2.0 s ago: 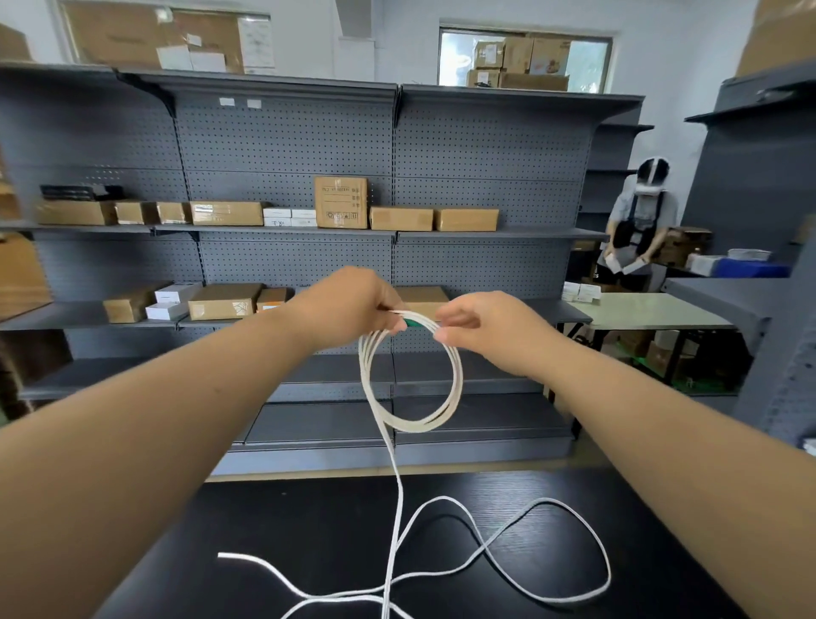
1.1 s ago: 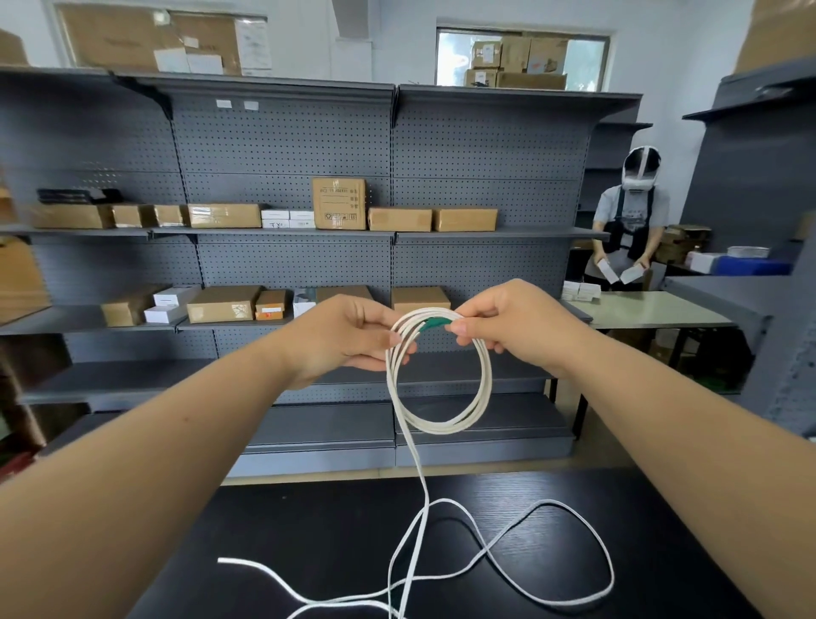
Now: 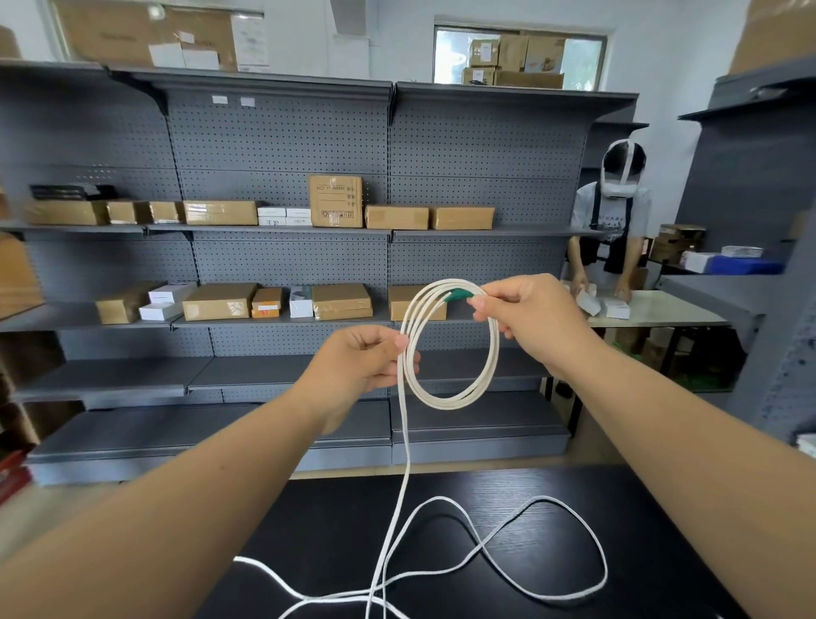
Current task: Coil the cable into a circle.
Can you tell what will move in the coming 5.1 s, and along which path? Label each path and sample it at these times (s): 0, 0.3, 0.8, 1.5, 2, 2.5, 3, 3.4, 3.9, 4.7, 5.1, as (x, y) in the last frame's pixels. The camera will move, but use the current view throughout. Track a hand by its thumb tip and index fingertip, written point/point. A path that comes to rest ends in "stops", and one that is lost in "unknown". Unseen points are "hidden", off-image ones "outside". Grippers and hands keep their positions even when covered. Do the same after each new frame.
white cable with green connector: (441, 403) (437, 380) (417, 390) (412, 432) (425, 450) (421, 435) (421, 427) (422, 415) (401, 449) (457, 418) (448, 417)
left hand: (405, 338)/(416, 348) (419, 354)/(424, 354) (386, 332)/(388, 334) (397, 351)/(393, 352) (402, 369)/(401, 372) (402, 359)/(400, 363) (377, 341)/(398, 350) (383, 355)/(387, 354) (404, 355)/(404, 360) (439, 375)/(442, 381) (431, 381)/(435, 377)
right hand: (470, 294)/(465, 304) (492, 283)/(482, 287) (464, 353)/(460, 356) (425, 358)/(429, 359) (430, 382)/(436, 379) (435, 357)/(434, 357) (448, 343)/(444, 341) (456, 340)/(453, 340) (424, 360)/(428, 356) (487, 323)/(487, 333) (497, 324)/(491, 334)

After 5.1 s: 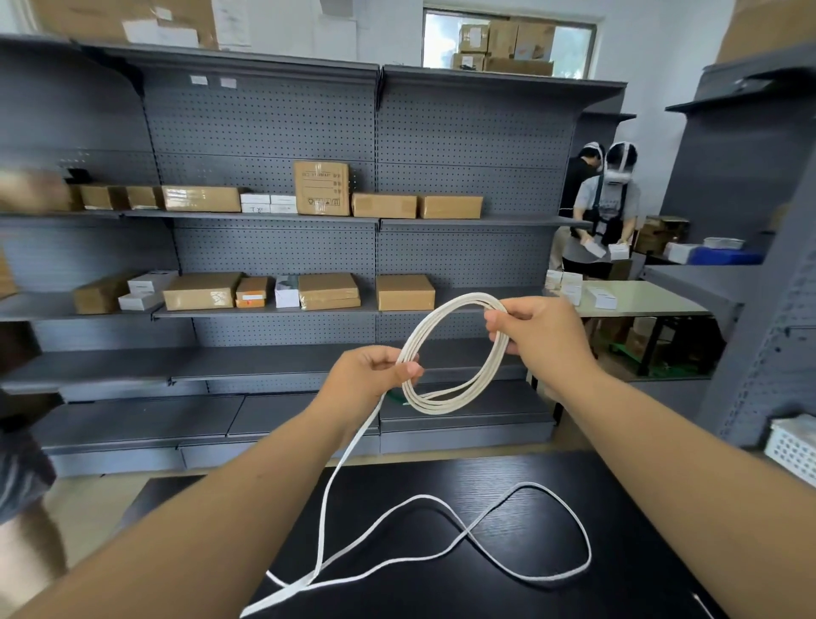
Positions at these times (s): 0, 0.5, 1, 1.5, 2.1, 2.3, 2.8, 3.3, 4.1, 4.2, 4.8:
white cable with green connector: (433, 406) (414, 402) (420, 439) (432, 443) (446, 415) (445, 414) (435, 417) (420, 414) (412, 428) (413, 429) (405, 419)
left hand: (417, 369)/(421, 366) (388, 345)/(386, 351) (403, 356)/(393, 365) (403, 351)/(403, 367) (373, 354)/(394, 362) (376, 348)/(400, 356) (400, 347)/(408, 323) (382, 327)/(397, 326) (408, 338)/(407, 352) (405, 341)/(405, 353) (375, 329)/(395, 339)
right hand: (483, 312)/(477, 322) (464, 348)/(463, 353) (424, 344)/(420, 348) (430, 342)/(426, 343) (460, 317)/(456, 317) (463, 314)/(457, 314) (464, 315)/(456, 315) (449, 314)/(444, 292) (431, 331)/(450, 347) (433, 330)/(454, 353) (452, 328)/(447, 335)

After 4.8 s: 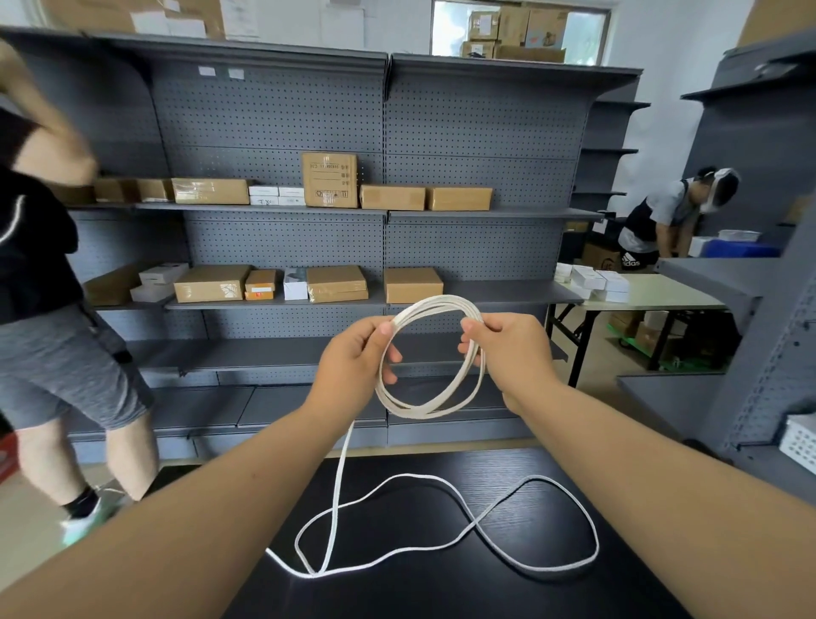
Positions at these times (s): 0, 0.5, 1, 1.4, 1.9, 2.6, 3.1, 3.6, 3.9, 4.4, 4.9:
white cable with green connector: (416, 411) (421, 419) (419, 412) (409, 410) (412, 411) (428, 425) (433, 418) (420, 418) (409, 449) (423, 448) (417, 422)
left hand: (386, 320)/(406, 331) (392, 333)/(407, 343) (392, 328)/(403, 333) (401, 315)/(408, 321) (409, 319)/(420, 328) (403, 331)/(416, 346) (400, 341)/(416, 357) (393, 322)/(406, 332) (421, 340)/(419, 352) (420, 352)/(418, 364) (396, 350)/(404, 358)
right hand: (463, 320)/(459, 327) (466, 321)/(458, 326) (475, 333)/(470, 338) (461, 337)/(472, 334) (436, 340)/(448, 307) (439, 334)/(436, 352) (457, 322)/(448, 338) (458, 339)/(444, 356) (435, 351)/(431, 349) (437, 352)/(449, 358) (461, 341)/(459, 357)

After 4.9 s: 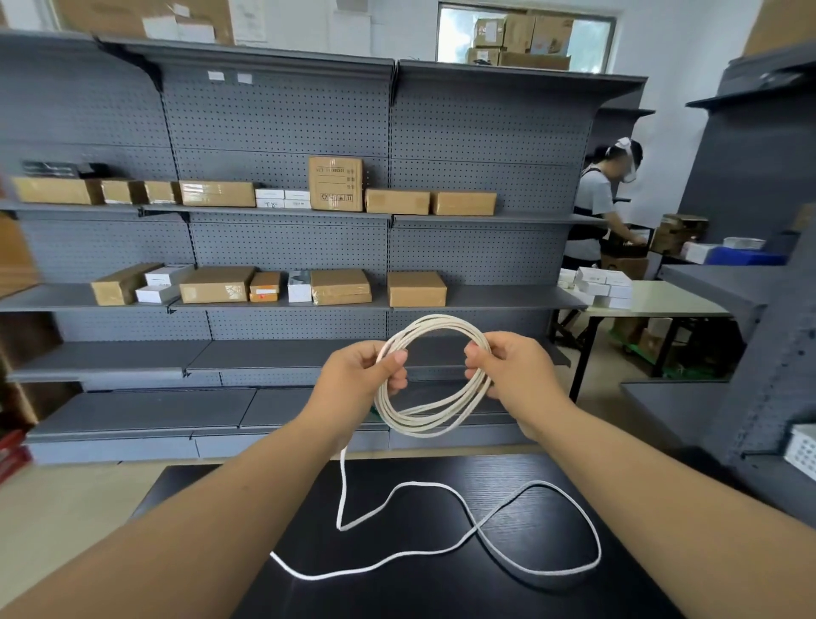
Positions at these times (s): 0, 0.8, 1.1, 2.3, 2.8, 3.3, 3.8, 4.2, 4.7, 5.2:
white cable with green connector: (421, 425) (414, 438) (434, 417) (447, 385) (442, 388) (446, 389) (446, 394) (436, 393) (429, 419) (432, 436)
left hand: (401, 353)/(408, 361) (422, 353)/(416, 365) (405, 354)/(406, 356) (405, 341)/(413, 336) (386, 322)/(408, 315) (394, 311)/(409, 306) (410, 317)/(416, 298) (403, 324)/(406, 282) (413, 323)/(426, 293) (421, 336)/(438, 321)
right hand: (465, 345)/(463, 361) (443, 357)/(437, 357) (463, 338)/(457, 337) (490, 311)/(485, 305) (486, 315)/(481, 308) (497, 313)/(491, 308) (499, 316)/(494, 313) (483, 325)/(476, 327) (451, 337)/(464, 285) (446, 337)/(444, 310)

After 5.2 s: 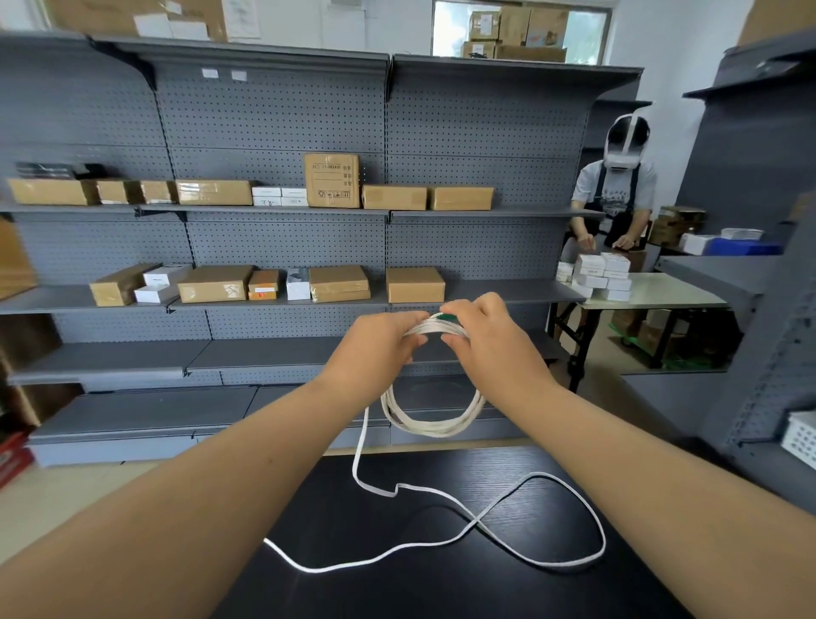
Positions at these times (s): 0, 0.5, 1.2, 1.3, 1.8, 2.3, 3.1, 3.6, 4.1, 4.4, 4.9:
white cable with green connector: (431, 428) (431, 435) (446, 415) (443, 413) (430, 417) (407, 410) (404, 439) (406, 439) (401, 434) (400, 431) (401, 415)
left hand: (419, 329)/(435, 314) (426, 334)/(438, 326) (425, 358)/(422, 363) (423, 356)/(421, 357) (407, 319)/(406, 336) (418, 319)/(406, 327) (399, 332)/(395, 343) (402, 335)/(401, 345) (404, 335)/(400, 344) (401, 330)/(397, 341) (398, 312)/(398, 321)
right hand: (443, 330)/(441, 303) (442, 328)/(449, 322) (471, 323)/(477, 315) (472, 325)/(479, 318) (466, 326)/(461, 326) (453, 333)/(475, 326) (465, 347)/(452, 350) (465, 358)/(466, 342) (454, 357)/(456, 345) (450, 351)/(457, 344) (453, 297)/(432, 303)

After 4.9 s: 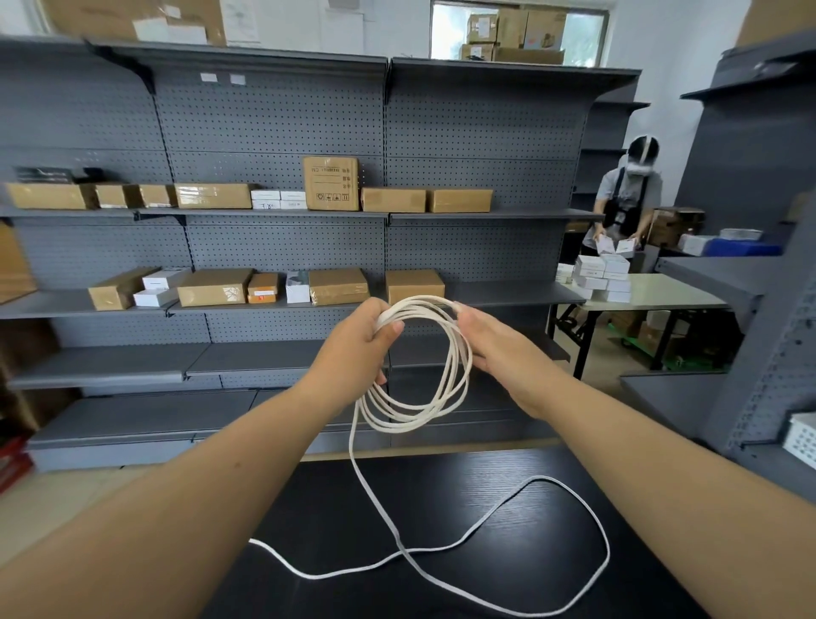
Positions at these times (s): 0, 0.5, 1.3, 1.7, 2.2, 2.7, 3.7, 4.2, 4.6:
white cable with green connector: (402, 420) (398, 423) (432, 380) (441, 365) (438, 364) (438, 358) (415, 361) (426, 380) (430, 383)
left hand: (398, 316)/(398, 326) (407, 324)/(405, 331) (415, 332)/(419, 339) (415, 303)/(426, 303) (401, 291)/(414, 295) (399, 279)/(420, 301) (342, 269)/(368, 289) (366, 265)/(388, 292) (369, 265)/(388, 297)
right hand: (453, 301)/(432, 307) (430, 324)/(439, 272) (482, 285)/(467, 297) (514, 292)/(496, 304) (496, 312)/(480, 313) (496, 308)/(480, 305) (453, 305)/(443, 314) (438, 299)/(438, 297) (449, 266)/(461, 308)

